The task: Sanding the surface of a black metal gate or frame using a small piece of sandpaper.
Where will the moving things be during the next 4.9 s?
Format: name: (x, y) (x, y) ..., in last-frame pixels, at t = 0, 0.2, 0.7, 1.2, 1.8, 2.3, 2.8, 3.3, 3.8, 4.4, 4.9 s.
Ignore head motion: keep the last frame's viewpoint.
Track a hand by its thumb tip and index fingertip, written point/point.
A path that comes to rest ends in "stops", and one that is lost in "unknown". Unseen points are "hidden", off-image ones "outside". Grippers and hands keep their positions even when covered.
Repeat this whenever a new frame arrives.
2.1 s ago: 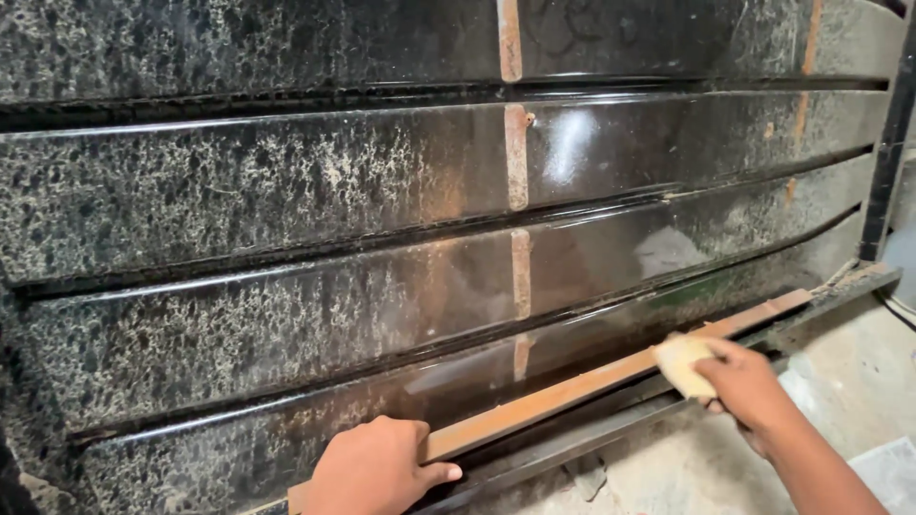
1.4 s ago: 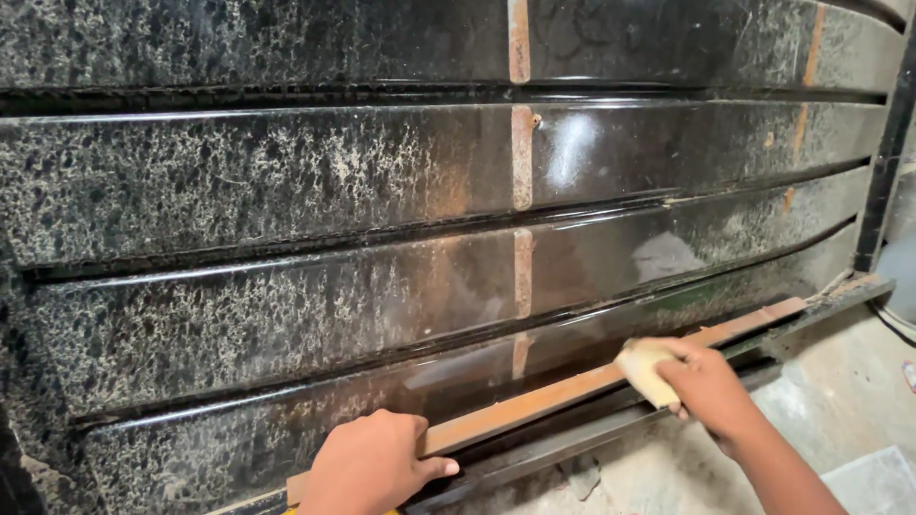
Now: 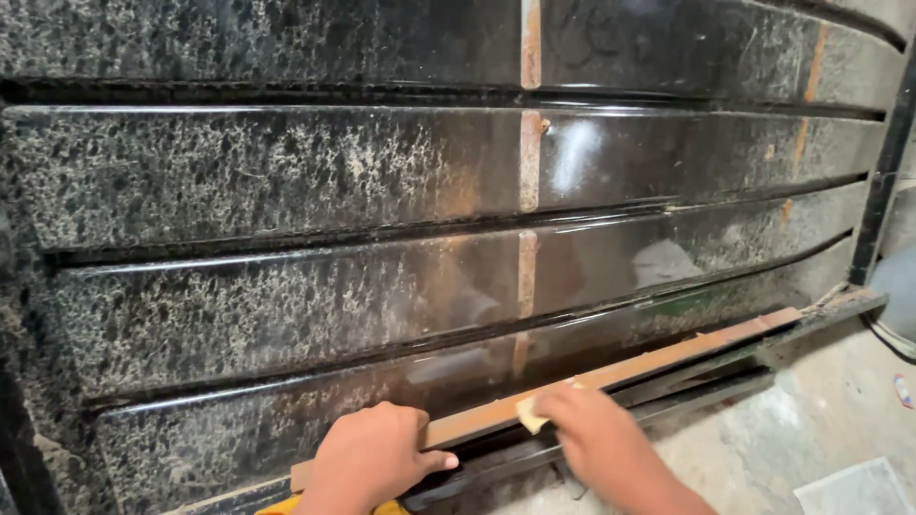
small folded yellow sandpaper: (534, 413) (593, 390) (598, 377) (570, 392) (653, 351) (633, 375) (667, 356) (670, 366) (728, 347) (723, 349) (694, 360)
left hand: (453, 466)/(410, 446) (453, 468)/(408, 451) (455, 463)/(411, 445) (455, 471)/(410, 448) (462, 462)/(417, 444) (458, 469)/(412, 448) (456, 467)/(412, 442) (451, 470)/(406, 450) (409, 453)/(406, 444) (398, 445)/(389, 447) (408, 447)/(398, 444)
right hand: (570, 420)/(549, 400) (607, 399)/(587, 381) (615, 395)/(602, 379) (590, 401)/(579, 385) (663, 362)/(655, 352) (651, 396)/(636, 378) (686, 368)/(680, 351) (687, 385)/(674, 370) (742, 363)/(732, 342) (737, 362)/(728, 352) (709, 382)/(692, 359)

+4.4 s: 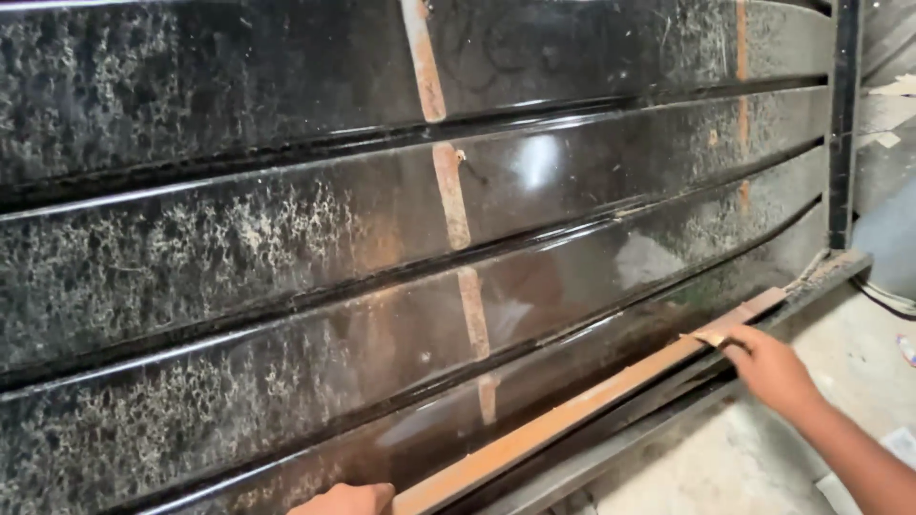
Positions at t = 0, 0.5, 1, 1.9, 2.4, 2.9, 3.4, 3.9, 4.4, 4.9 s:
small folded yellow sandpaper: (710, 336) (681, 355) (707, 338) (685, 328) (690, 336) (711, 317) (711, 313) (685, 342) (678, 335) (640, 370)
left hand: (388, 510)/(380, 514) (398, 510)/(390, 508) outside/(385, 505) outside outside outside outside outside outside outside
right hand: (726, 347)/(716, 338) (701, 375)/(679, 354) (728, 348)/(713, 331) (723, 345)/(687, 321) (723, 354)/(694, 332) (738, 337)/(714, 316) (735, 331)/(714, 313) (712, 350)/(683, 334) (693, 355)/(679, 330) (660, 389)/(635, 366)

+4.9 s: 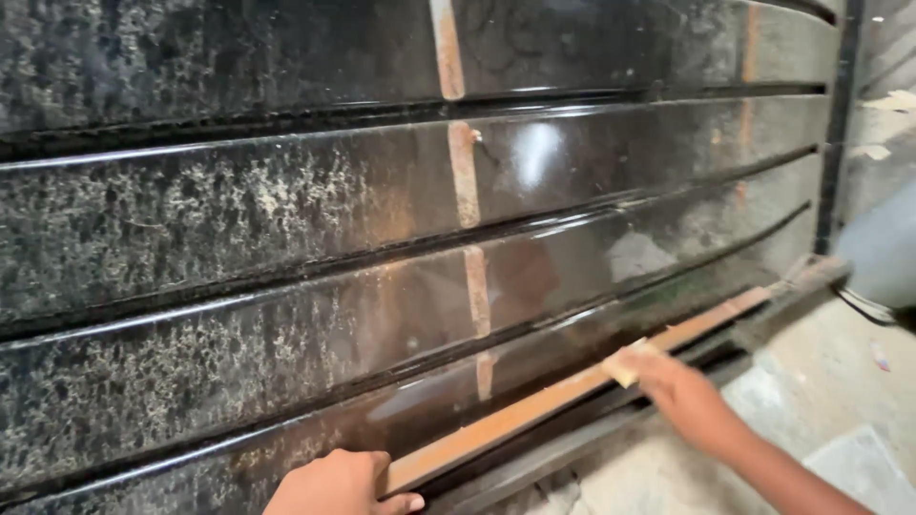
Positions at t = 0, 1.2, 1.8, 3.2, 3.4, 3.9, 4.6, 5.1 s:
small folded yellow sandpaper: (627, 365) (520, 424) (458, 461) (461, 456) (525, 404) (487, 431) (496, 434) (487, 436)
left hand: (418, 506)/(373, 492) (422, 511)/(377, 495) (424, 508)/(381, 490) (423, 502)/(383, 492) (425, 500)/(382, 492) (437, 490)/(393, 482) (441, 492)/(397, 482) (438, 497)/(397, 483)
right hand: (644, 383)/(622, 360) (540, 449)/(515, 421) (481, 470)/(462, 442) (481, 483)/(463, 459) (539, 426)/(521, 399) (500, 456)/(484, 432) (503, 452)/(488, 432) (506, 451)/(488, 429)

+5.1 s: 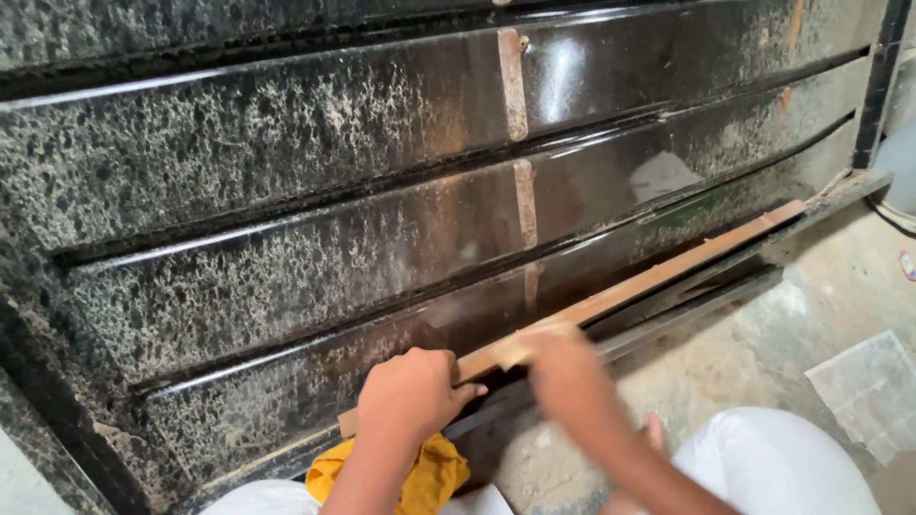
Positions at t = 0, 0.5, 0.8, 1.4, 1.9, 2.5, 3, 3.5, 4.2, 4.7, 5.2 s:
small folded yellow sandpaper: (525, 346) (569, 321) (590, 309) (533, 340) (578, 311) (556, 319) (524, 329) (500, 343) (546, 335) (533, 326) (543, 329)
right hand: (543, 358)/(526, 340) (582, 332)/(563, 319) (593, 327)/(578, 310) (537, 363)/(523, 346) (584, 329)/(569, 313) (566, 340)/(551, 317) (551, 344)/(542, 321) (506, 369)/(490, 350) (554, 308)/(543, 317) (537, 321)/(519, 309) (548, 306)/(526, 314)

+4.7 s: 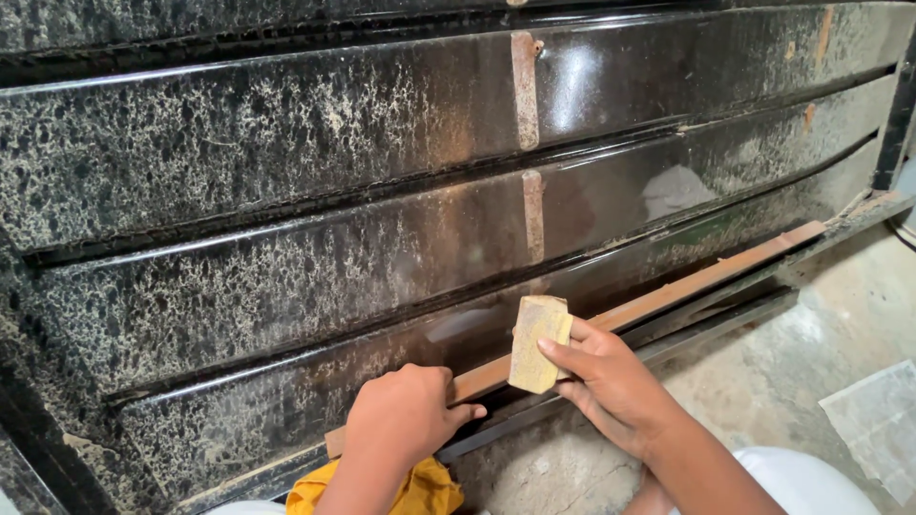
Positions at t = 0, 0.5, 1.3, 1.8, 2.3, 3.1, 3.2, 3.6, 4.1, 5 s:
small folded yellow sandpaper: (540, 343) (550, 347) (524, 360) (573, 331) (527, 359) (520, 367) (561, 335) (573, 330) (531, 352) (509, 359)
right hand: (545, 339)/(526, 325) (556, 324)/(533, 330) (555, 386)/(537, 359) (584, 360)/(574, 341) (565, 386)/(544, 360) (558, 391)/(535, 366) (582, 372)/(561, 349) (586, 362)/(569, 339) (553, 375)/(539, 354) (534, 382)/(518, 366)

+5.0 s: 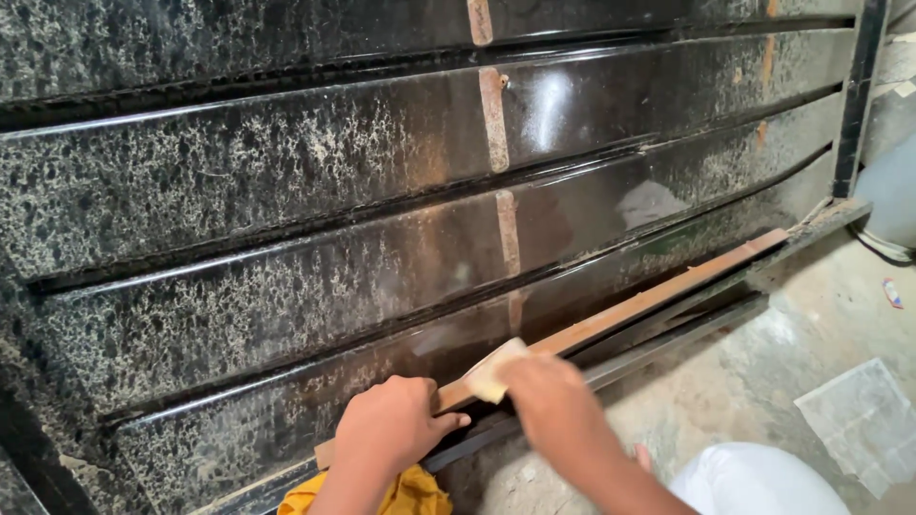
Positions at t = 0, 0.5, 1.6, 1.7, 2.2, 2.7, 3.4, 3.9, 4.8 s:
small folded yellow sandpaper: (494, 370) (551, 335) (514, 357) (513, 358) (497, 364) (488, 367) (506, 352) (491, 366) (541, 330)
right hand: (519, 391)/(503, 376) (565, 356)/(557, 341) (536, 380)/(524, 364) (539, 379)/(523, 364) (526, 383)/(511, 366) (517, 388)/(502, 367) (537, 367)/(521, 350) (519, 383)/(499, 365) (564, 342)/(553, 331)

